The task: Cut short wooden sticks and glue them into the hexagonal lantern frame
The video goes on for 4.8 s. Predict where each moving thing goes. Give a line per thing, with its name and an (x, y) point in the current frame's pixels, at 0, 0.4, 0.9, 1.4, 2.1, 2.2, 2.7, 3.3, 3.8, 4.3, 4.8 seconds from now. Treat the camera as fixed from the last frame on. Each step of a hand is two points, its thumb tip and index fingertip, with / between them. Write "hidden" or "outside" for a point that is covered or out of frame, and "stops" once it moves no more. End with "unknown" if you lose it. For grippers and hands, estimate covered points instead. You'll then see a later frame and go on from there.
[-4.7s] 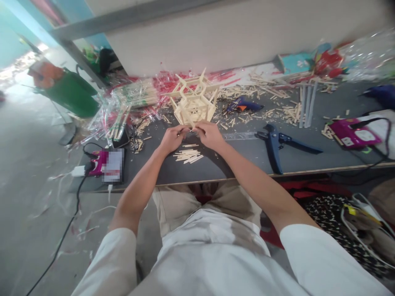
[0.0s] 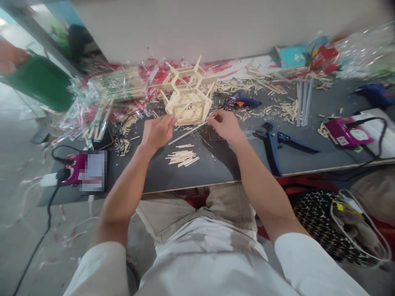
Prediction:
long wooden stick: (193, 132) (195, 129) (203, 118) (210, 113) (201, 115) (198, 115) (195, 113) (192, 115) (191, 116) (191, 116) (200, 112)
left hand: (174, 119)/(174, 122) (185, 128)/(185, 127) (191, 132)/(191, 134) (185, 133)/(191, 126) unknown
right hand: (204, 118)/(210, 121) (203, 131)/(206, 131) (191, 131)/(197, 127) (197, 119)/(200, 124) (186, 131)/(187, 133) (185, 131)/(185, 133) (187, 131)/(188, 134) (186, 135)/(192, 136) (186, 138)/(192, 139) (187, 138)/(192, 139) (186, 132)/(196, 134)

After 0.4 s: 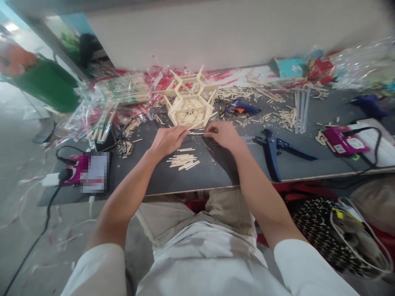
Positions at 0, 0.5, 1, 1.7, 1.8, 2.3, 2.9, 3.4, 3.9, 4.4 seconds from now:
long wooden stick: (196, 133) (205, 123) (211, 119) (203, 120) (200, 120) (197, 117) (194, 120) (193, 120) (193, 121) (202, 117)
left hand: (187, 132)/(187, 131) (192, 136)/(192, 138) (187, 137)/(193, 130) unknown
right hand: (205, 135)/(207, 135) (193, 135)/(198, 132) (199, 124)/(202, 129) (188, 135)/(189, 137) (186, 135)/(187, 137) (188, 134)/(190, 137) (187, 139)/(193, 140) (188, 142)/(194, 142) (189, 142)/(193, 143) (187, 136)/(197, 138)

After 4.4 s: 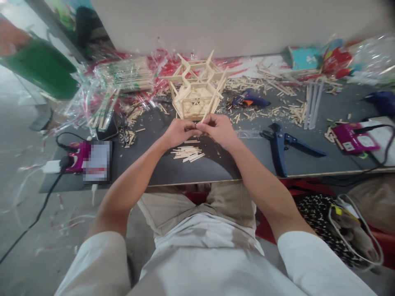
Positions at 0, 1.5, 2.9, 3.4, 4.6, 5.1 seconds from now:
blue cutting pliers: (280, 140) (280, 140) (225, 139) (218, 135) (214, 136) (211, 135)
long wooden stick: (209, 107) (221, 107) (220, 107) (226, 110) (219, 111) (219, 110)
short wooden stick: (192, 142) hidden (199, 124) (202, 127) (195, 126) (195, 127)
right hand: (193, 127)/(203, 129) (203, 126)/(205, 126) (223, 142)/(231, 152) (214, 137)/(221, 148) (208, 140)/(220, 154) (209, 141)/(220, 152)

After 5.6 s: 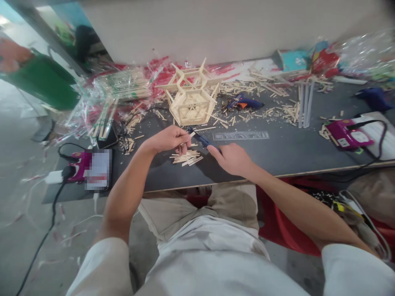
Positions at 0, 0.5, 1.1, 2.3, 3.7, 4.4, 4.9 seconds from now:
blue cutting pliers: (206, 144) (278, 135) (287, 137) stops
long wooden stick: (220, 120) (220, 120) (220, 120) (197, 119) (206, 116) (202, 121) (204, 120)
short wooden stick: (191, 136) (188, 145) hidden hidden hidden hidden hidden
left hand: (195, 140)/(187, 149) (190, 140)/(187, 145) (192, 143)/(190, 147) (196, 137)/(193, 137) (202, 131)/(199, 141) (204, 134)/(197, 143) (203, 129)/(198, 141)
right hand: (208, 147)/(219, 162) (275, 141)/(284, 146) (276, 138)/(295, 135) (195, 130)/(195, 133) (193, 128)/(201, 131) (191, 131)/(200, 134) (192, 128)/(202, 132)

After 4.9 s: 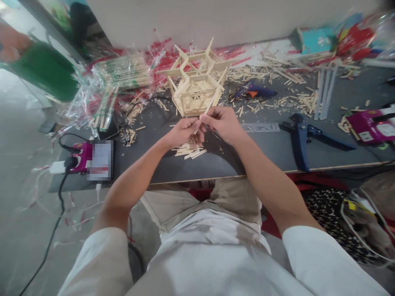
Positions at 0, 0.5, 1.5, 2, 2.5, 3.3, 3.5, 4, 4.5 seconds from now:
blue cutting pliers: (301, 132) (301, 132) (301, 132) (301, 132) (297, 133) (272, 126) (239, 133) (218, 134) (215, 135)
long wooden stick: (209, 109) (208, 108) (207, 110) (208, 110) (204, 117) (206, 115) (211, 113) stops
left hand: (207, 120)/(201, 133) (208, 119)/(199, 134) (209, 122)/(201, 135) (205, 123)/(198, 135) (201, 126)/(197, 136) (200, 127)/(198, 136) (201, 129)/(198, 137) stops
right hand: (195, 118)/(206, 123) (195, 120)/(205, 124) (196, 121)/(206, 125) (194, 121)/(205, 125) (276, 132)/(288, 119) (272, 137)/(273, 140) (238, 144)/(244, 148) (217, 144)/(224, 148) (210, 142)/(222, 149)

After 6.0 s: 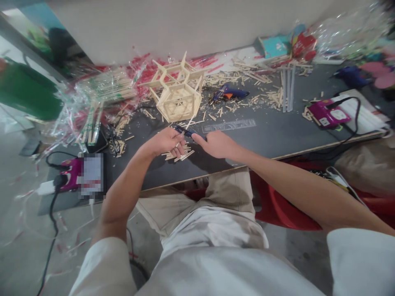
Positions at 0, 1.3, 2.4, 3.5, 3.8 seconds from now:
blue cutting pliers: (191, 136) (271, 121) (265, 126) stops
wooden stick offcut: hidden hidden hidden (210, 75) (237, 86)
right hand: (191, 136)/(209, 152) (262, 119)/(273, 114) (210, 93)/(212, 94) (223, 74)/(221, 78) (246, 74)/(239, 79)

